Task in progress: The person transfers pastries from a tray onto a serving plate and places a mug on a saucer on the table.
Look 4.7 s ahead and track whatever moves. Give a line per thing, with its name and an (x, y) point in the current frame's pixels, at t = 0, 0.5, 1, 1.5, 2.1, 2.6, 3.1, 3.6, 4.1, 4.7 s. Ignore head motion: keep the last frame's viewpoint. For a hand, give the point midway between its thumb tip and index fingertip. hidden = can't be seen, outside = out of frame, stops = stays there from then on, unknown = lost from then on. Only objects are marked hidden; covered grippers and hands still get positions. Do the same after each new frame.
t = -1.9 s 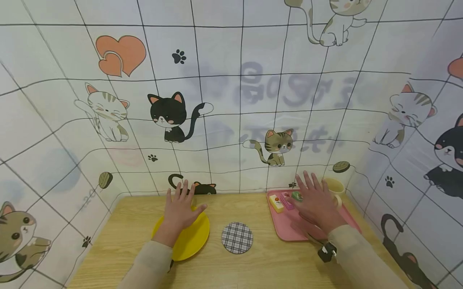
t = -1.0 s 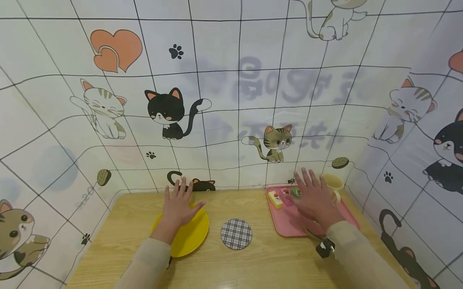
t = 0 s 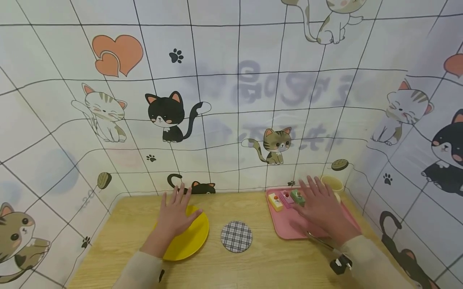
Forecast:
metal serving tongs: (319, 242) (319, 242) (319, 242) (319, 242) (322, 231) (322, 230) (322, 230) (321, 229) (322, 216) (319, 212)
left hand: (198, 200) (192, 206) (182, 215) (176, 226) (171, 237) stops
right hand: (300, 193) (308, 204) (321, 217) (333, 235) (336, 244) (335, 243) (336, 243) (336, 245) (339, 237) (335, 233)

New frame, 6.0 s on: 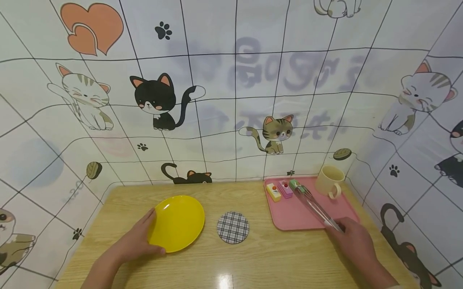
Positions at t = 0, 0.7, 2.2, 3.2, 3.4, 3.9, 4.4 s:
metal serving tongs: (320, 210) (320, 207) (285, 202) (243, 211) (232, 214) (219, 215) (212, 215)
green cake slice: (296, 187) (296, 182) (257, 180) (213, 195) (203, 198) (191, 203) (186, 205)
right hand: (334, 225) (334, 222) (300, 218) (259, 224) (250, 225) (236, 225) (228, 224)

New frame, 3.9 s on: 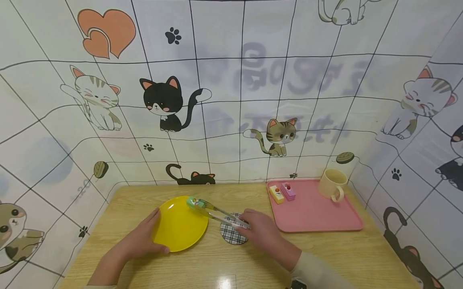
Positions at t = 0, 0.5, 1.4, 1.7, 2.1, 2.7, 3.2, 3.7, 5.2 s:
metal serving tongs: (223, 216) (216, 216) (215, 217) (217, 216) (229, 214) (251, 204) (279, 199) (299, 198) (306, 208)
right hand: (239, 226) (232, 225) (231, 225) (232, 225) (242, 223) (265, 216) (291, 212) (310, 212) (321, 224)

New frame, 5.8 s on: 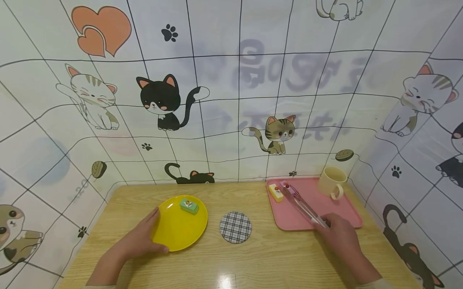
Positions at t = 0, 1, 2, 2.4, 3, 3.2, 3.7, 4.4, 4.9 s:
metal serving tongs: (306, 207) (305, 203) (281, 205) (270, 206) (252, 209) (244, 212) (230, 217) (213, 216) (205, 218)
pink cake slice: (288, 189) (285, 180) (257, 183) (245, 186) (226, 191) (219, 195) (201, 200) (188, 203) (177, 205)
right hand: (320, 223) (318, 217) (296, 219) (284, 220) (267, 221) (260, 224) (245, 226) (232, 226) (222, 229)

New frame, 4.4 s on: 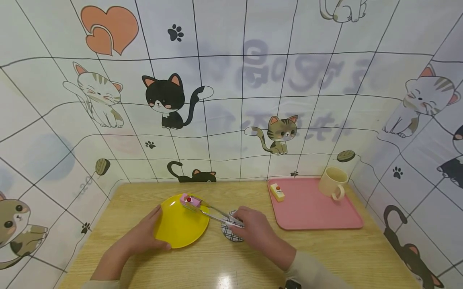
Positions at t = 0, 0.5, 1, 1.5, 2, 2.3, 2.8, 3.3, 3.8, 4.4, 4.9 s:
metal serving tongs: (216, 214) (207, 216) (201, 218) (199, 220) (198, 220) (197, 218) (198, 218) (208, 218) (232, 211) (262, 198) (286, 197)
pink cake slice: (191, 201) (180, 203) (175, 207) (175, 209) stops
right hand: (233, 225) (224, 227) (218, 228) (215, 229) (214, 229) (214, 228) (216, 229) (226, 228) (248, 222) (278, 212) (296, 210)

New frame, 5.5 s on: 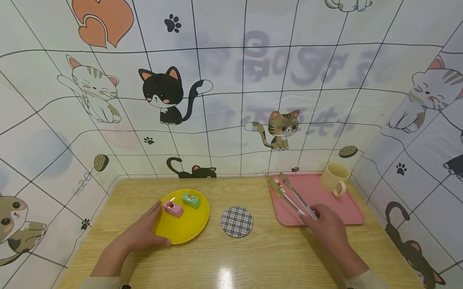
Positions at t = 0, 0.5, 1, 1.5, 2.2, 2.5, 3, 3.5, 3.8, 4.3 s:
metal serving tongs: (295, 199) (298, 203) (299, 205) (299, 207) (297, 204) (294, 206) (286, 210) (273, 212) (264, 213) (250, 216)
yellow cake slice: (279, 188) (279, 188) (279, 188) (279, 186) (276, 181) (273, 182) (262, 187) (246, 194) (238, 196) (221, 203)
right hand: (307, 213) (310, 218) (309, 221) (310, 221) (309, 219) (307, 219) (300, 223) (288, 225) (283, 225) (268, 225)

